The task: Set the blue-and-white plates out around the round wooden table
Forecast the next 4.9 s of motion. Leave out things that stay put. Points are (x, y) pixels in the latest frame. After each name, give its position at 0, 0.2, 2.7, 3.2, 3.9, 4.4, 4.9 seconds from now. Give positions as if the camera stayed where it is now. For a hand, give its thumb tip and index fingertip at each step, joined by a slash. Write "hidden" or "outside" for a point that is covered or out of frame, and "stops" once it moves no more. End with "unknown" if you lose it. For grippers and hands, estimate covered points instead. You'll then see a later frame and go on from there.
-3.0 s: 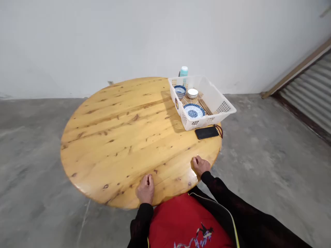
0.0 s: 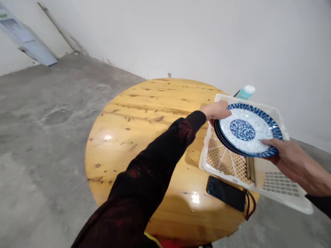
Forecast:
blue-and-white plate: (246, 130) (225, 120) (161, 118) (160, 117) (158, 113) (150, 171) (154, 178)
left hand: (227, 115)/(227, 118) (207, 107)/(207, 110) (153, 114)/(153, 110) (147, 116)/(147, 114) (142, 114)/(142, 112) (134, 167)/(138, 160) (138, 172)/(143, 166)
right hand: (259, 141)/(264, 142) (239, 132)/(242, 133) (164, 124)/(164, 123) (167, 120)/(171, 122) (169, 119)/(171, 122) (155, 185)/(157, 191) (158, 195)/(160, 200)

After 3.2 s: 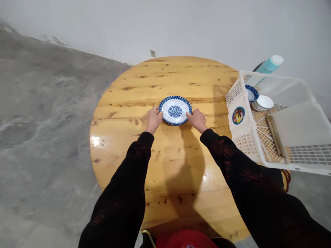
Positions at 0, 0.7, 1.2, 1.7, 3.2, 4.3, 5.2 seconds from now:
blue-and-white plate: (175, 110) (178, 107) (190, 178) (195, 183) (190, 181) stops
left hand: (162, 114)/(161, 110) (164, 113)/(161, 110) (175, 180)/(174, 170) (180, 183)/(179, 174) (137, 244)/(137, 235) (74, 231)/(85, 218) (101, 194)/(107, 187)
right hand: (188, 114)/(192, 114) (197, 112)/(198, 115) (206, 192)/(211, 197) (210, 199)/(214, 204) (233, 231)/(231, 234) (197, 211)/(195, 214) (188, 205)/(186, 206)

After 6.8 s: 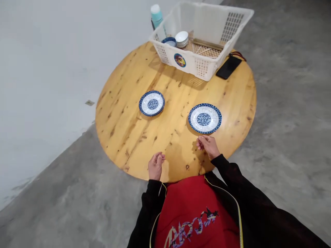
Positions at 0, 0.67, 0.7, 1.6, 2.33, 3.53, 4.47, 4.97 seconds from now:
blue-and-white plate: (152, 103) (152, 103) (152, 103) (151, 97) (151, 96) (145, 135) stops
left hand: (161, 154)/(162, 153) (138, 114)/(140, 115) (139, 114)/(140, 115) unknown
right hand: (199, 136)/(199, 141) (167, 125)/(170, 127) (165, 123)/(167, 125) (156, 104)/(156, 106) (162, 100)/(163, 99) (154, 142)/(156, 142) (155, 143)/(156, 143) (156, 144)/(157, 144)

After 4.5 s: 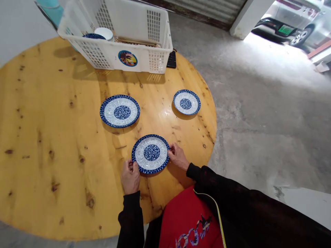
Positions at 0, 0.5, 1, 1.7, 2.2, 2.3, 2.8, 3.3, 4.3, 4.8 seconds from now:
blue-and-white plate: (151, 154) (153, 153) (155, 153) (158, 156) stops
right hand: (169, 152)/(169, 150) (170, 152)/(171, 150) (171, 153)/(172, 153) (178, 153)/(180, 154) (201, 170)/(200, 170) (198, 174)/(197, 174) (195, 189)/(193, 189) (174, 206)/(173, 205) (169, 167)/(170, 168) (169, 167)/(169, 167)

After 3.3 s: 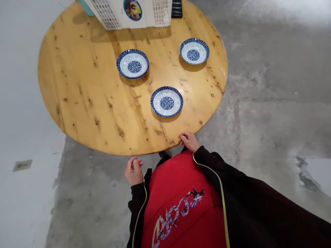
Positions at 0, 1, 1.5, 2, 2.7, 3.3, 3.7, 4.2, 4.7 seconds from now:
blue-and-white plate: (133, 64) (133, 64) (133, 64) (133, 64) (133, 64) (133, 64) (133, 64) (135, 66) (116, 80)
left hand: (136, 160)/(138, 157) (154, 108)/(155, 110) (155, 108)/(154, 111) (155, 108)/(154, 111) (156, 108)/(154, 111) (121, 83)/(122, 86) (118, 66)/(116, 68) (117, 67)/(116, 68) (98, 81)/(94, 84)
right hand: (182, 137)/(180, 137) (176, 108)/(177, 110) (177, 110)/(177, 111) (177, 109)/(178, 110) (177, 109)/(178, 110) (178, 83)/(179, 86) (148, 71)/(150, 77) (147, 74)/(148, 77) (128, 88)/(130, 94)

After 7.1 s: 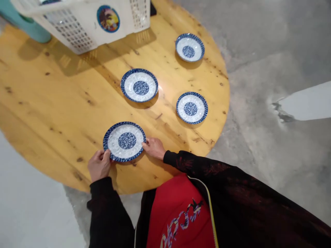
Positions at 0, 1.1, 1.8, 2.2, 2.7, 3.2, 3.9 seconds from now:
left hand: (110, 150)/(109, 156) (111, 153)/(113, 158) (139, 191)/(141, 190) (141, 195)/(143, 192) outside (65, 247)/(74, 234) (72, 183)/(81, 177)
right hand: (143, 143)/(145, 147) (143, 145)/(150, 150) (167, 165)/(170, 168) (168, 171)/(171, 174) (152, 175)/(153, 175) (152, 172)/(155, 172) (152, 171)/(155, 174)

